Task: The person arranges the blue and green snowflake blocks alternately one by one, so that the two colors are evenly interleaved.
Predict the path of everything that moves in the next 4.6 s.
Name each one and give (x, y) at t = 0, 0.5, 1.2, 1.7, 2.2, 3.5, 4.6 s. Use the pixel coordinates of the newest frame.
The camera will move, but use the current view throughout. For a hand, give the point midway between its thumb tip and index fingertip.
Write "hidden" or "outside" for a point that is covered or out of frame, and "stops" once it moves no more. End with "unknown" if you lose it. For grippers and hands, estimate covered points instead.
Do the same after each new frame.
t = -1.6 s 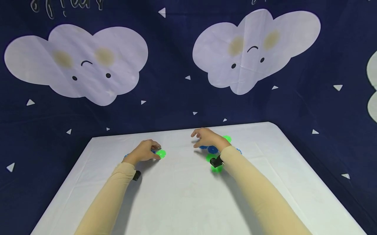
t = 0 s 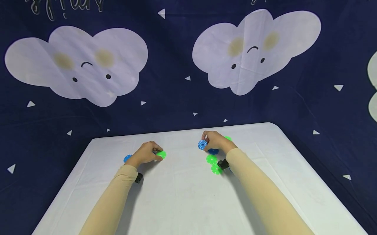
blue snowflake block: (202, 144) (202, 145) (200, 145) (191, 147) (181, 151) (171, 154) (171, 154)
right hand: (204, 146) (203, 146) (200, 146) (191, 148) (181, 152) (171, 155) (172, 155)

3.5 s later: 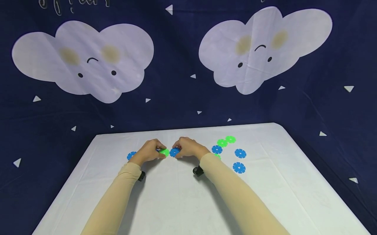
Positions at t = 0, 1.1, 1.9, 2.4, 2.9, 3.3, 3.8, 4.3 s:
left hand: (166, 154) (167, 153) (166, 152) (167, 152) (176, 153) stops
right hand: (174, 153) (176, 153) (190, 153) (205, 158) (219, 167) (223, 171) stops

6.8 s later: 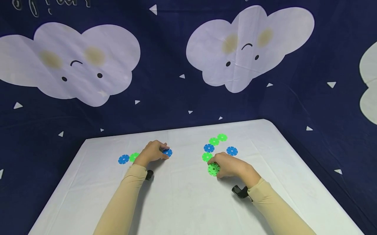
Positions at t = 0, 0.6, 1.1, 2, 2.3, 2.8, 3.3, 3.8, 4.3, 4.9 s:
green snowflake block: (214, 169) (210, 167) (194, 155) (179, 151) stops
right hand: (215, 171) (210, 169) (193, 157) (178, 152) (177, 151) (176, 152) (176, 152) (177, 152) (176, 153) (192, 146)

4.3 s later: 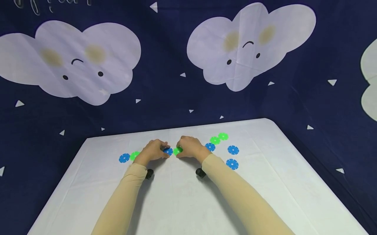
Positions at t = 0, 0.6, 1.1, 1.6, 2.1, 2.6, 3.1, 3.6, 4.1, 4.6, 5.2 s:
blue snowflake block: (210, 147) (210, 147) (210, 147) (209, 147) (209, 147) (209, 147) (205, 146) (197, 147) (190, 149) stops
left hand: (170, 152) (171, 152) (178, 150) (181, 152) unknown
right hand: (177, 152) (192, 145) (209, 148) (210, 148) (210, 148) (210, 149) (205, 147) (198, 148) (191, 151) stops

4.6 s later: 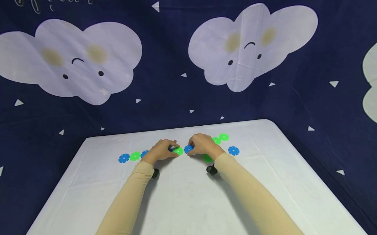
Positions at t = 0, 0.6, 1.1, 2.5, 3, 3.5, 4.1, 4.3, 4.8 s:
left hand: (180, 152) (179, 152) (179, 152) (179, 152) (183, 151) (191, 151) stops
right hand: (189, 151) (189, 151) (189, 150) (210, 159) stops

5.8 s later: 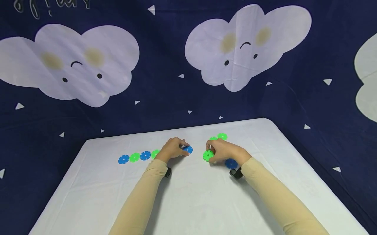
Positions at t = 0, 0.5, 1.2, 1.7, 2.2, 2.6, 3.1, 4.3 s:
green snowflake block: (208, 155) (205, 148) (201, 148) stops
left hand: (190, 150) (190, 150) (190, 150) (190, 150) (190, 150) (190, 150) (190, 151) (198, 150)
right hand: (210, 157) (206, 150) (202, 149) (200, 150) (199, 151) (199, 151) (211, 136) (231, 163)

